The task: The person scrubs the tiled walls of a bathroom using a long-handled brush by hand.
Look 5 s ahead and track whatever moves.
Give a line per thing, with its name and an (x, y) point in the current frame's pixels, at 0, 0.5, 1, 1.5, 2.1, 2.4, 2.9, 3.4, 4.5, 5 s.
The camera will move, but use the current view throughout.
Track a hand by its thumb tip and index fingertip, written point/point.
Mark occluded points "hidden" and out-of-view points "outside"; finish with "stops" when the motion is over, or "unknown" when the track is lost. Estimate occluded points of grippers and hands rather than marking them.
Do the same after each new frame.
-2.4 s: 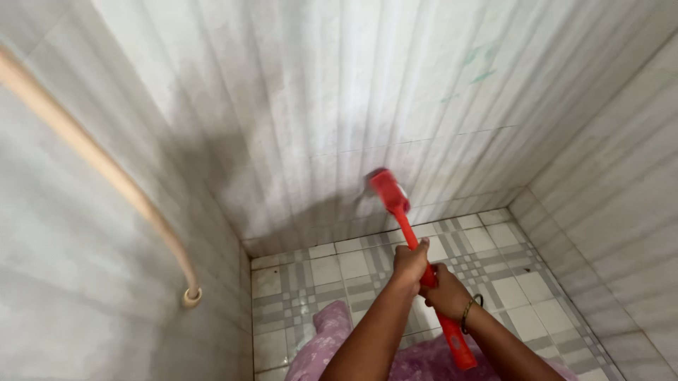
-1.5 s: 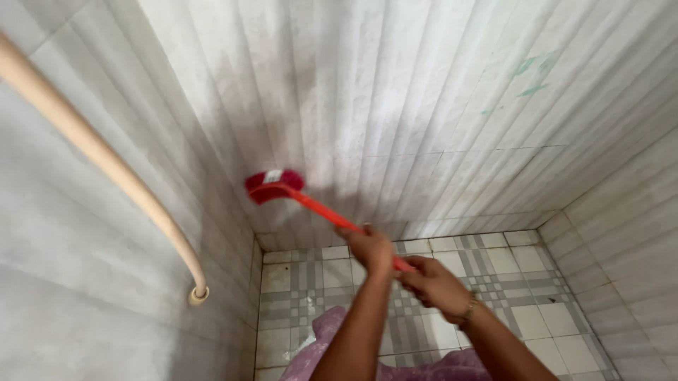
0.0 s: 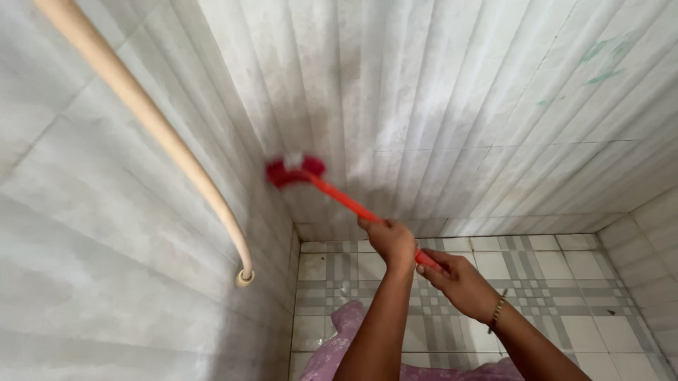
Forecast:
red long-handled scrub brush: (352, 205) (377, 192) (424, 208) (448, 216) (464, 216) (466, 219) (468, 208) (498, 203) (469, 207) (512, 203)
left hand: (389, 224)/(364, 215) (417, 221)/(395, 210) (463, 225)/(436, 214) (486, 233)/(461, 223) (502, 239)/(477, 230) (494, 235)/(475, 224) (482, 215)/(484, 216) (507, 207)/(513, 215) (483, 210)/(491, 218) (514, 217)/(518, 226)
right hand: (422, 269)/(418, 255) (444, 271)/(443, 257) (495, 283)/(490, 274) (518, 291)/(514, 281) (527, 287)/(526, 278) (542, 281)/(521, 264) (539, 284)/(544, 267) (523, 254)/(519, 254) (510, 236)/(504, 237) (520, 272)/(521, 279)

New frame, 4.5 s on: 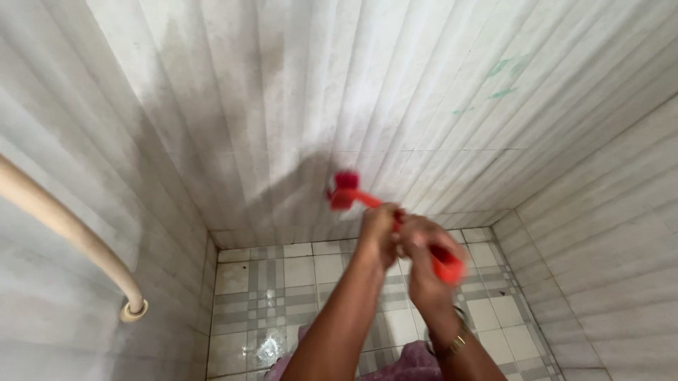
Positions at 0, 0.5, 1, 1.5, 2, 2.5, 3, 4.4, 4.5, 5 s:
red long-handled scrub brush: (378, 206) (416, 202) (414, 221) (434, 233) (468, 218) (461, 203) (472, 202) (457, 231) (478, 209) (470, 211)
left hand: (394, 207)/(402, 215) (421, 214)/(425, 222) (416, 229)/(410, 242) (430, 246)/(434, 256) (441, 281)/(432, 286) (424, 260)/(413, 275) (443, 261)/(430, 279) (443, 270)/(434, 288) (450, 264)/(438, 281) (440, 265)/(433, 281)
right hand: (413, 236)/(407, 237) (416, 278)/(420, 282) (397, 282)/(412, 279) (445, 234)/(420, 258) (455, 223)/(433, 224) (454, 217)/(426, 222) (459, 216)/(433, 225) (445, 233)/(424, 244) (464, 218)/(440, 229) (456, 218)/(433, 230)

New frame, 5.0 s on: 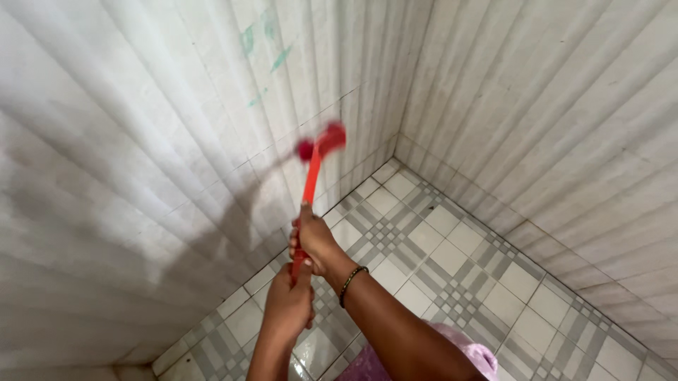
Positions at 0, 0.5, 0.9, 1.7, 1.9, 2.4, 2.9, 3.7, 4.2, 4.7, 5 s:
red long-handled scrub brush: (308, 195) (304, 195) (297, 235) (285, 195) (291, 226) (285, 218) (279, 205) (290, 221) (297, 223) (301, 198) (320, 185)
left hand: (306, 265)/(313, 281) (304, 266)/(310, 285) (306, 278)/(313, 292) (286, 276)/(292, 293) (294, 279)/(296, 294) (290, 282)/(295, 293) (281, 282)/(285, 298) (297, 277)/(305, 294) (304, 279)/(309, 295) (295, 267)/(313, 289) (303, 270)/(304, 281)
right hand: (306, 205)/(294, 229) (303, 206)/(288, 230) (296, 230)/(289, 258) (286, 211)/(274, 235) (288, 231)/(280, 254) (284, 227)/(278, 253) (279, 219)/(270, 242) (291, 224)/(285, 253) (298, 231)/(287, 253) (296, 228)/(287, 244) (311, 198)/(309, 216)

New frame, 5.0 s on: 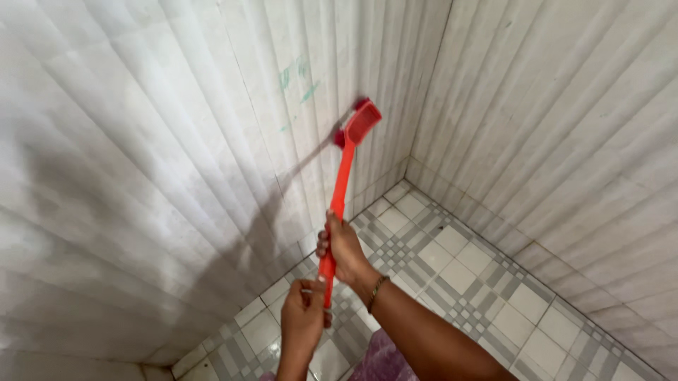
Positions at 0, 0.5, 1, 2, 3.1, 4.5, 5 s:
red long-handled scrub brush: (339, 196) (328, 242) (343, 217) (350, 204) (302, 213) (287, 165) (322, 226)
left hand: (322, 278)/(322, 289) (331, 280)/(324, 287) (309, 272)/(308, 278) (300, 276)/(297, 277) (290, 266)/(289, 269) (299, 263)/(301, 266) (318, 270)/(315, 278)
right hand: (330, 208)/(327, 226) (332, 239)/(324, 256) (341, 222)/(333, 244) (350, 208)/(346, 236) (301, 246)/(308, 264) (292, 204)/(309, 226) (326, 261)/(322, 274)

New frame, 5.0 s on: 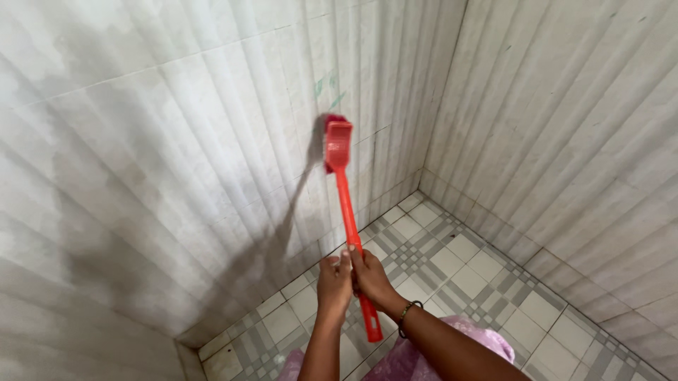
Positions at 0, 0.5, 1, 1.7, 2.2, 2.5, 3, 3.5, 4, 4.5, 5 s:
red long-handled scrub brush: (349, 217) (364, 205) (363, 217) (344, 203) (339, 219) (339, 244) (344, 243) (345, 233) (340, 236) (374, 230) (308, 258)
left hand: (344, 254)/(340, 264) (366, 246)/(350, 261) (356, 246)/(355, 268) (331, 258)/(328, 277) (326, 269)/(321, 285) (329, 279)/(328, 297) (337, 273)/(334, 288) (335, 265)/(330, 282) (332, 268)/(331, 282) (349, 256)/(348, 274) (333, 258)/(331, 259)
right hand: (351, 246)/(346, 261) (364, 220)/(348, 233) (360, 221)/(348, 240) (342, 219)/(329, 239) (335, 233)/(322, 255) (336, 248)/(325, 268) (341, 245)/(330, 264) (341, 236)/(331, 255) (335, 242)/(325, 263) (360, 242)/(363, 255) (364, 309)/(369, 302)

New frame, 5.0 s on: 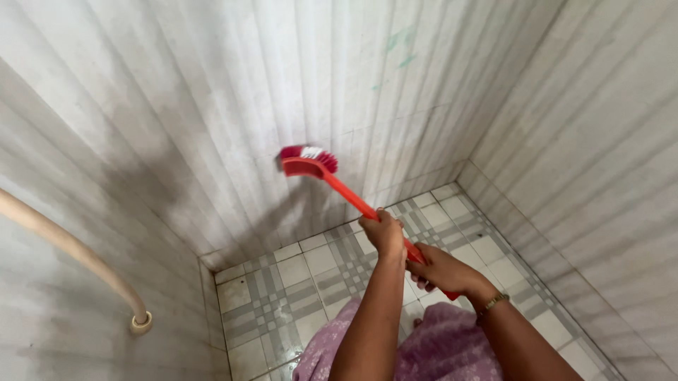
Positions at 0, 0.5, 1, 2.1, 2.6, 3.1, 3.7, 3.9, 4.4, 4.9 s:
red long-handled scrub brush: (358, 203) (316, 183) (341, 184) (293, 202) (253, 223) (295, 213) (360, 187) (366, 191) (374, 189) (380, 185)
left hand: (380, 209)/(377, 211) (342, 176)/(324, 185) (376, 189)/(361, 192) (323, 202)/(311, 209) (282, 223)/(272, 233) (319, 212)/(307, 220) (384, 198)/(378, 199) (386, 196)/(388, 197) (382, 187)/(381, 187) (383, 179)/(382, 185)
right hand: (405, 260)/(409, 256) (388, 212)/(393, 234) (406, 214)/(413, 234) (373, 225)/(382, 238) (327, 237)/(340, 249) (360, 234)/(370, 245) (420, 226)/(422, 243) (429, 224)/(423, 232) (401, 218)/(399, 206) (399, 224)/(395, 205)

